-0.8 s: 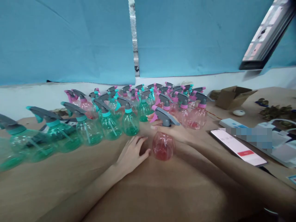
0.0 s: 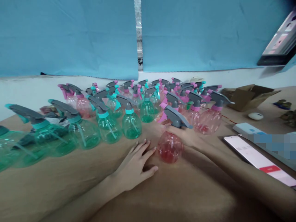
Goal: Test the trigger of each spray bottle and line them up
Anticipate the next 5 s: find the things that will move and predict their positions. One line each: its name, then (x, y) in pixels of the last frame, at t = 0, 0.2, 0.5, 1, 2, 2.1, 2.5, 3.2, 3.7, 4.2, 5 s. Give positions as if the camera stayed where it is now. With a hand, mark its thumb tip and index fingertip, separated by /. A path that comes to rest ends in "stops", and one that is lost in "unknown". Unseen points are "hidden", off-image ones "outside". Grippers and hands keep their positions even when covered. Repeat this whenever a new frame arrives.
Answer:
right hand: (165, 126)/(163, 121) (165, 126)/(167, 127) (163, 127)/(160, 125) (159, 129)/(158, 126) (161, 130)/(161, 129) (161, 130)/(160, 128) (161, 129)/(159, 129) (164, 131)/(157, 125) unknown

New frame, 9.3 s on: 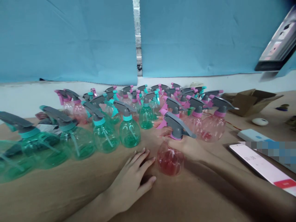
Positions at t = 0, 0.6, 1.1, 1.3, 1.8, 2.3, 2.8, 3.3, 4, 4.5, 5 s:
right hand: (164, 137)/(164, 140) (164, 138)/(161, 136) (166, 139)/(164, 139) (167, 140)/(165, 139) (166, 140)/(162, 138) (166, 141)/(167, 142) (165, 139)/(165, 138) (165, 140)/(171, 142) (169, 142)/(165, 139) (167, 142)/(163, 141) (164, 141)/(164, 142)

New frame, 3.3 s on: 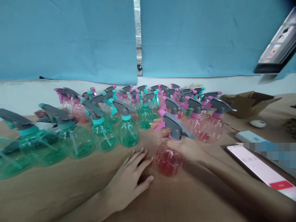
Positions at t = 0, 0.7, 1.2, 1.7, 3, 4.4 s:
pink spray bottle with grey trigger head: (171, 149) (172, 149) (171, 150) (170, 151) (149, 130) (149, 124)
pink spray bottle with grey trigger head: (173, 113) (173, 113) (173, 113) (173, 113) (173, 113) (172, 123)
right hand: (163, 140)/(169, 142) (167, 142)/(163, 139) (165, 142)/(161, 141) (162, 141)/(162, 142) (145, 133)/(155, 122) (166, 126)/(176, 115)

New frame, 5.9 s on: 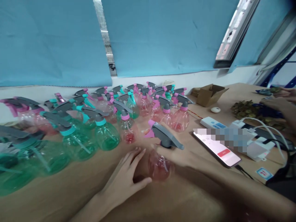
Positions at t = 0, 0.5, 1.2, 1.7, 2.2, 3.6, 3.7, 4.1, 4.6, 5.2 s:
pink spray bottle with grey trigger head: (161, 157) (158, 148) (155, 139) (156, 139) (155, 139) (156, 141) (156, 140) (158, 141) (156, 142) (154, 145)
left hand: (148, 178)/(147, 152) (138, 173)/(139, 150) (139, 174)/(140, 151) (139, 173)/(140, 154) (139, 173)/(141, 156) stops

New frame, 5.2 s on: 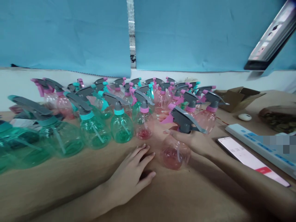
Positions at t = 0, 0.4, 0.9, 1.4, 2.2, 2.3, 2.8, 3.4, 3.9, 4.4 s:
pink spray bottle with grey trigger head: (178, 143) (175, 143) (174, 143) (172, 149) stops
right hand: (169, 130)/(170, 130) (165, 134)/(167, 133) (169, 134)/(166, 132) (161, 138)/(159, 140) (166, 142)/(164, 141) (165, 142)/(163, 143) (164, 140)/(160, 141) (163, 140)/(159, 141) (164, 142)/(161, 141) (165, 142)/(160, 141)

